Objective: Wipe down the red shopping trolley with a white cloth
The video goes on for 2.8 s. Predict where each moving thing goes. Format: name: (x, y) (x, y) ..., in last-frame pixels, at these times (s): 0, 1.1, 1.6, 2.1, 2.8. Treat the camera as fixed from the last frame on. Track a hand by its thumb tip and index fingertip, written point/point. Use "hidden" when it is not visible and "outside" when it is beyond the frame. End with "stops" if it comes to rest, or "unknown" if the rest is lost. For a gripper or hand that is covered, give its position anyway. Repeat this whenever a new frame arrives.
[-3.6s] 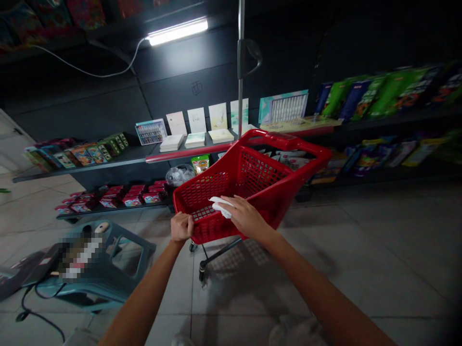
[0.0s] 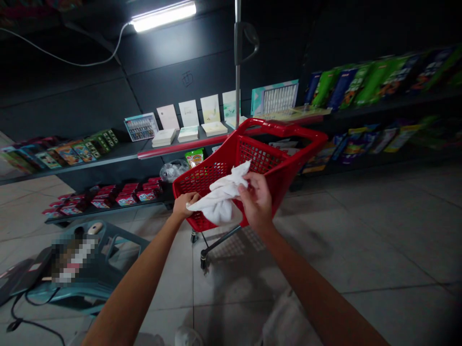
white cloth: (222, 197) (211, 196) (216, 200) (250, 208) (230, 210)
left hand: (199, 196)/(200, 201) (189, 159)/(198, 168) (183, 160)/(186, 174) (243, 206)/(237, 179) (229, 204)/(226, 200)
right hand: (241, 186)/(245, 179) (231, 181)/(220, 179) unknown

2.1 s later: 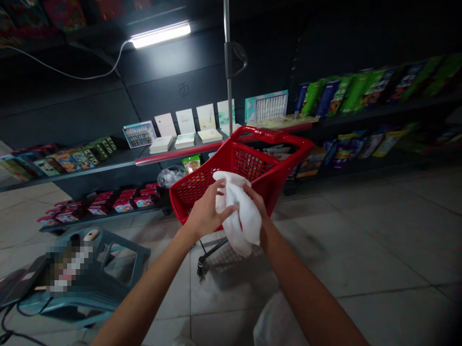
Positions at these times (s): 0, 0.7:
white cloth: (240, 211) (222, 214)
left hand: (233, 210)/(228, 185) (220, 208)/(218, 205)

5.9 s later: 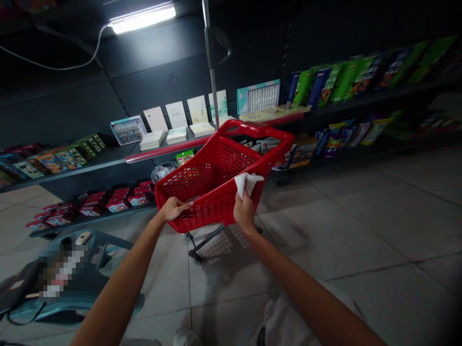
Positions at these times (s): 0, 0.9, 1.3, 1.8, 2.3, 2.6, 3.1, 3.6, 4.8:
red shopping trolley: (218, 183) (217, 185) (216, 184) (217, 184) (209, 183) (205, 184) (194, 192) (182, 196) (158, 207)
white cloth: (246, 184) (246, 191) (280, 183) (269, 178) (268, 182) (268, 183) (281, 171) (237, 134) (189, 169)
left hand: (194, 203)/(177, 212) (186, 200)/(174, 213) (181, 198)/(177, 210) (179, 198)/(182, 190) (231, 177)/(230, 174) (217, 170)/(217, 178) (186, 190)/(191, 198) (164, 202)/(165, 210) (179, 213)/(185, 220)
right hand: (239, 194)/(240, 187) (255, 204)/(241, 190) (288, 184)/(283, 182) (267, 181)/(264, 177) unknown

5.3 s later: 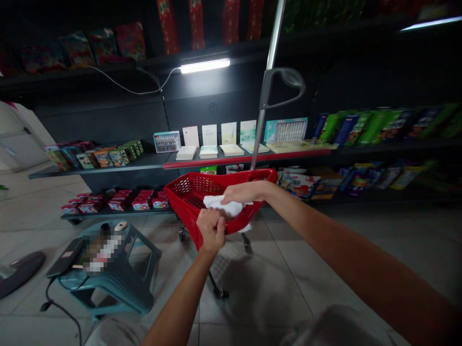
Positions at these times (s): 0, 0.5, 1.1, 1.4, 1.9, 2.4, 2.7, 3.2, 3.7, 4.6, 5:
red shopping trolley: (214, 207) (214, 206) (216, 209) (218, 210) (216, 208) (209, 210) (204, 211) (207, 212) (210, 209) (227, 204) (229, 204)
white cloth: (222, 205) (308, 158) (265, 139) (266, 148) (259, 166) (242, 193) (234, 199) (210, 210) (203, 202) (284, 201) (270, 215)
left hand: (221, 217)/(220, 228) (188, 222)/(193, 232) (169, 212)/(172, 221) (169, 204)/(177, 204) (261, 208)/(245, 217) (235, 219)/(222, 227) (219, 220)/(209, 230) (179, 214)/(187, 215) (226, 211)/(224, 207) (225, 203)/(211, 207) (232, 201)/(219, 204)
right hand: (216, 200)/(221, 202) (320, 147)/(305, 143) (279, 122)/(270, 120) (279, 134)/(271, 127) (272, 156)/(265, 147) (251, 188)/(245, 176) (240, 198)/(235, 184) (219, 213)/(214, 211) (217, 211)/(213, 210) (283, 207)/(281, 209) (270, 209)/(272, 214)

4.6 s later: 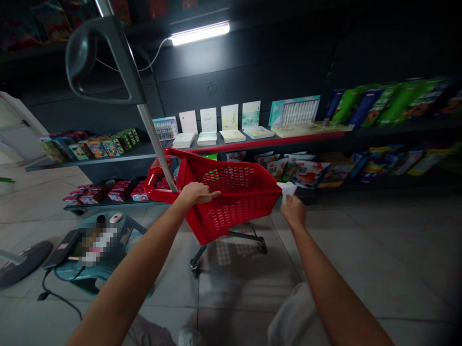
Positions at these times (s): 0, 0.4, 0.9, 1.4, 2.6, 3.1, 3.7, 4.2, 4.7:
red shopping trolley: (222, 195) (225, 194) (226, 189) (227, 188) (228, 186) (228, 188) stops
white cloth: (287, 190) (270, 206) (211, 214) (212, 222) (212, 216) (231, 223) (208, 228) (261, 190) (280, 180)
left hand: (221, 194)/(206, 198) (228, 191)/(215, 195) (237, 186)/(223, 190) (235, 186)/(221, 190) (235, 185)/(220, 189) (235, 185)/(221, 189) (231, 185)/(216, 189) (230, 187)/(216, 189) (228, 187)/(212, 192)
right hand: (286, 197)/(283, 199) (271, 199)/(273, 204) (211, 207)/(212, 205) (214, 230)/(210, 225) (212, 226)/(211, 221) (233, 230)/(229, 225) (209, 227)/(211, 222) (262, 189)/(263, 185) (285, 192)/(285, 187)

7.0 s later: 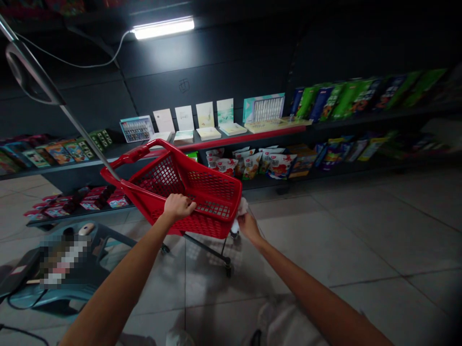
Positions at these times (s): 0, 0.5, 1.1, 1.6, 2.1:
red shopping trolley: (184, 194) (183, 196) (186, 192) (187, 195) (192, 204)
white cloth: (240, 215) (240, 220) (240, 226) (248, 191) (253, 193)
left hand: (194, 202)/(187, 209) (192, 203)/(185, 210) (202, 199)/(195, 206) (200, 205)/(193, 213) (191, 218)/(183, 226)

